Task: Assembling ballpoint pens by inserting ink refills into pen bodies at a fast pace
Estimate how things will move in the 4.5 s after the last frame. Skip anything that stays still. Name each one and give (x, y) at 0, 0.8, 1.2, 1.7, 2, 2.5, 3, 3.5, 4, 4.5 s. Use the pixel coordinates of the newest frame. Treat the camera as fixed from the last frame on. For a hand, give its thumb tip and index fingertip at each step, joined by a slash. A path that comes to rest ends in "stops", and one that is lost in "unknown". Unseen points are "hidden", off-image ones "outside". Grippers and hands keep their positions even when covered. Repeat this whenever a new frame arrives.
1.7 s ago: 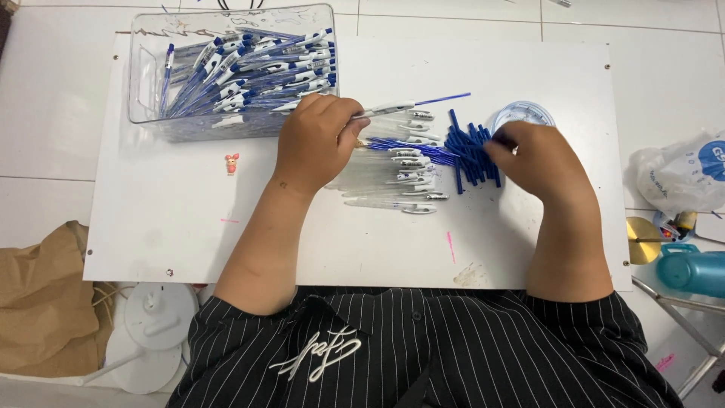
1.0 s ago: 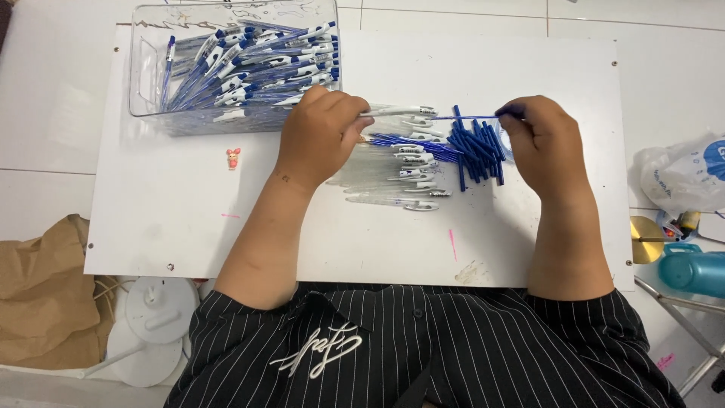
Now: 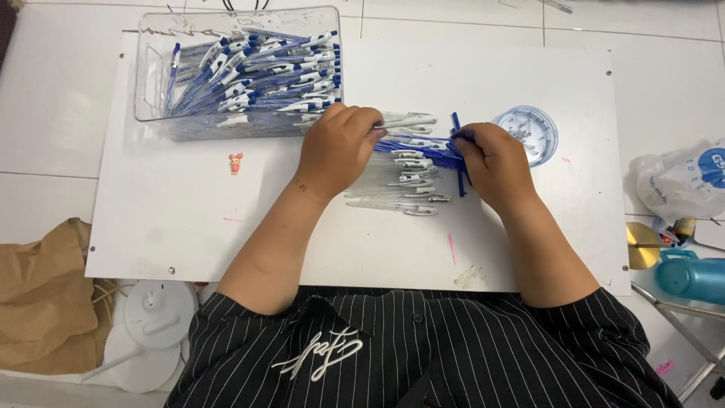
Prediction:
clear pen with white clip: (392, 122) (418, 155) hidden hidden hidden hidden hidden hidden hidden hidden
clear pen with white clip: hidden hidden hidden hidden hidden (331, 50) (421, 122) (430, 134) (383, 117) (394, 135)
blue plastic pen tube: hidden hidden hidden hidden hidden hidden hidden hidden (508, 118) (484, 131)
left hand: (378, 132)/(381, 119) (403, 163)/(414, 147) (397, 175)/(403, 159) (291, 68)/(287, 56) (267, 59)/(274, 44) (266, 75)/(292, 56) (373, 123)/(395, 116) (385, 131)/(403, 133) (339, 125)/(358, 120) (358, 137)/(371, 135)
right hand: (462, 139)/(456, 134) (472, 139)/(469, 129) (509, 132)/(515, 124) (509, 127)/(514, 126) (502, 128)/(505, 124) (474, 126)/(474, 111) (478, 131)/(470, 130) (481, 130)/(474, 131) (543, 112)/(526, 129) (480, 153)/(487, 129)

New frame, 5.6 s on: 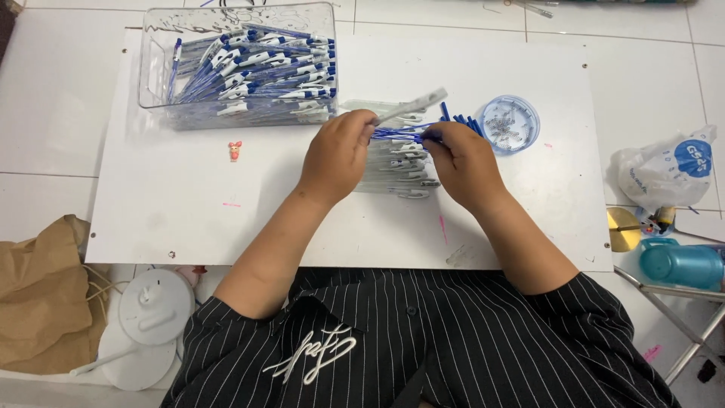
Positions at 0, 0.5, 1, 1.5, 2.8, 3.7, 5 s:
clear pen with white clip: (401, 110) (394, 106) (433, 139) hidden hidden hidden hidden
left hand: (368, 125)/(376, 123) (368, 125)/(374, 120) (399, 152)/(409, 140) (359, 152)/(372, 135) (384, 97)/(408, 89) (359, 108)/(371, 103) (352, 97)/(360, 90)
right hand: (431, 141)/(424, 130) (423, 140)/(419, 121) (435, 147)/(434, 139) (510, 115)/(513, 106) (473, 112)/(478, 83) (523, 96)/(516, 109) (492, 115)/(485, 104)

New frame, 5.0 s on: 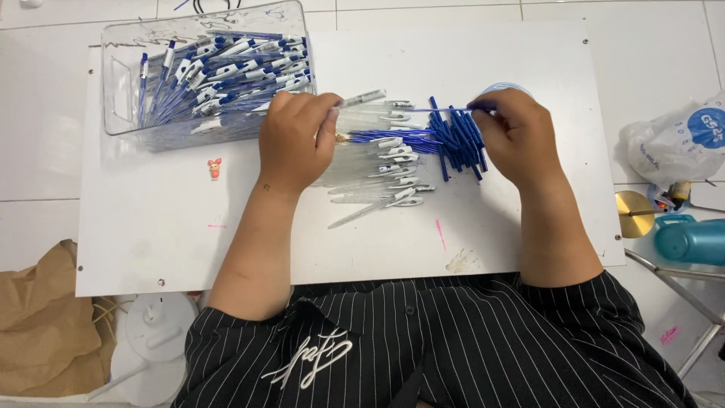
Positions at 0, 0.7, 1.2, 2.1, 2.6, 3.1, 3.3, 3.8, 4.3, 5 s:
clear pen with white clip: (344, 105) (385, 136) (387, 137) hidden hidden hidden hidden hidden hidden hidden
clear pen with white clip: hidden hidden hidden hidden hidden (395, 141) (389, 143) (398, 146) (356, 114) (364, 121)
blue plastic pen tube: hidden hidden hidden hidden hidden hidden hidden hidden (497, 102) (470, 110)
thin blue ink refill: hidden hidden hidden hidden hidden hidden hidden hidden (432, 105) (412, 117)
left hand: (333, 111)/(340, 102) (373, 131)/(394, 130) (375, 128)/(390, 130) (355, 149)/(361, 131) (243, 81)/(246, 75) (389, 139)/(395, 136) (400, 150)/(400, 127) (394, 152)/(393, 140) (358, 122)/(356, 113) (370, 126)/(372, 121)
right hand: (480, 113)/(471, 103) (424, 146)/(414, 133) (423, 152)/(424, 134) (499, 116)/(505, 103) (493, 110)/(494, 99) (428, 145)/(424, 125) (429, 145)/(422, 138) (446, 131)/(440, 151) (528, 90)/(518, 110) (494, 96)/(483, 118)

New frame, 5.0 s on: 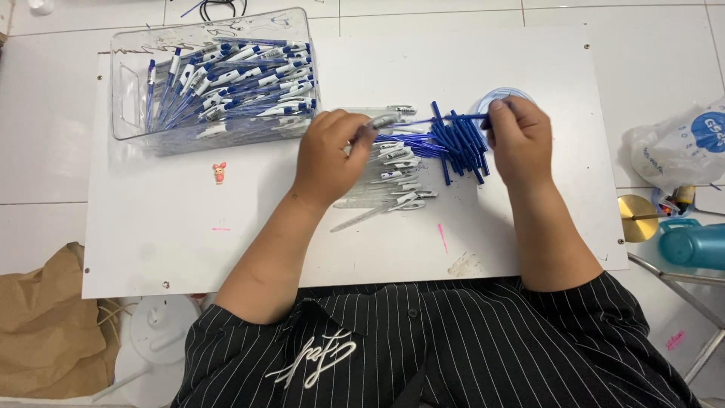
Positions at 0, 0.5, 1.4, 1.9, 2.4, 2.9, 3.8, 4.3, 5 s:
clear pen with white clip: (367, 127) (370, 138) (375, 153) (378, 160) hidden hidden hidden hidden hidden
clear pen with white clip: hidden hidden hidden hidden hidden hidden hidden (437, 167) (409, 153)
left hand: (372, 132)/(375, 127) (356, 145)/(360, 136) (403, 147)/(414, 151) (363, 189)/(384, 167) (317, 114)/(325, 106) (246, 76)/(250, 74) (455, 193)/(459, 189) (433, 171)/(455, 145) (383, 151)/(413, 143)
right hand: (496, 101)/(484, 123) (479, 132)/(484, 133) (436, 144)/(425, 172) (501, 114)/(501, 108) (494, 114)/(498, 103) (494, 117)/(496, 106) (420, 186)/(424, 171) (426, 174)/(429, 173) (457, 136)/(452, 155)

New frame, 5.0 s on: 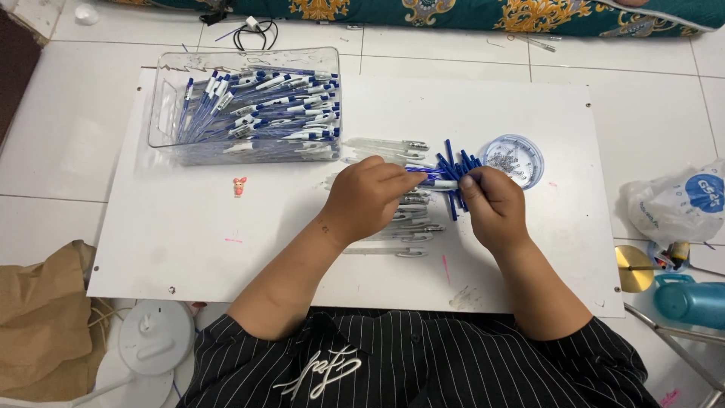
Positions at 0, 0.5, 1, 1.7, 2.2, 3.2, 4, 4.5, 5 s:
clear pen with white clip: (421, 185) (382, 146) (399, 154) (373, 136) (389, 145) hidden hidden hidden hidden
blue plastic pen tube: hidden (507, 141) (470, 160) hidden hidden hidden hidden hidden hidden
thin blue ink refill: hidden (422, 139) (434, 142) (447, 144) (411, 167) hidden hidden hidden hidden
clear pen with white clip: hidden hidden hidden hidden hidden hidden hidden (286, 63) (424, 178)
left hand: (398, 181)/(427, 177) (374, 150)/(389, 143) (393, 158)/(405, 151) (370, 138)/(378, 131) (383, 145)/(393, 143) (378, 186)/(389, 181) (276, 92)/(275, 74) (285, 70)/(290, 59) (424, 186)/(434, 174)
right hand: (467, 174)/(461, 191) (537, 136)/(523, 153) (468, 164)/(467, 149) (486, 155)/(480, 152) (447, 170)/(447, 157) (478, 150)/(470, 156) (488, 155)/(487, 151) (493, 144)/(494, 136) (441, 184)/(442, 169)

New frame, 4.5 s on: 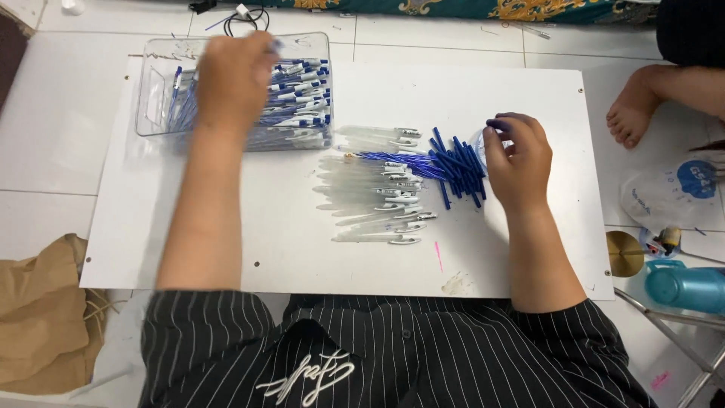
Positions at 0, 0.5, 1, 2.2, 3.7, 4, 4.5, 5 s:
clear pen with white clip: (270, 48) (416, 169) (415, 175) (407, 162) (403, 161) (389, 178) hidden hidden
left hand: (269, 56)/(273, 44) (416, 178)/(426, 166) (413, 178)/(419, 166) (409, 161)/(421, 162) (400, 170)/(410, 158) (390, 187)/(400, 170) (275, 103)/(274, 93) (315, 86)/(313, 79)
right hand: (488, 133)/(489, 125) (434, 176)/(435, 160) (443, 171)/(442, 177) (442, 171)/(434, 163) (496, 124)/(489, 131) (484, 145)/(497, 135) (488, 145)/(495, 142) (466, 146)/(467, 133)

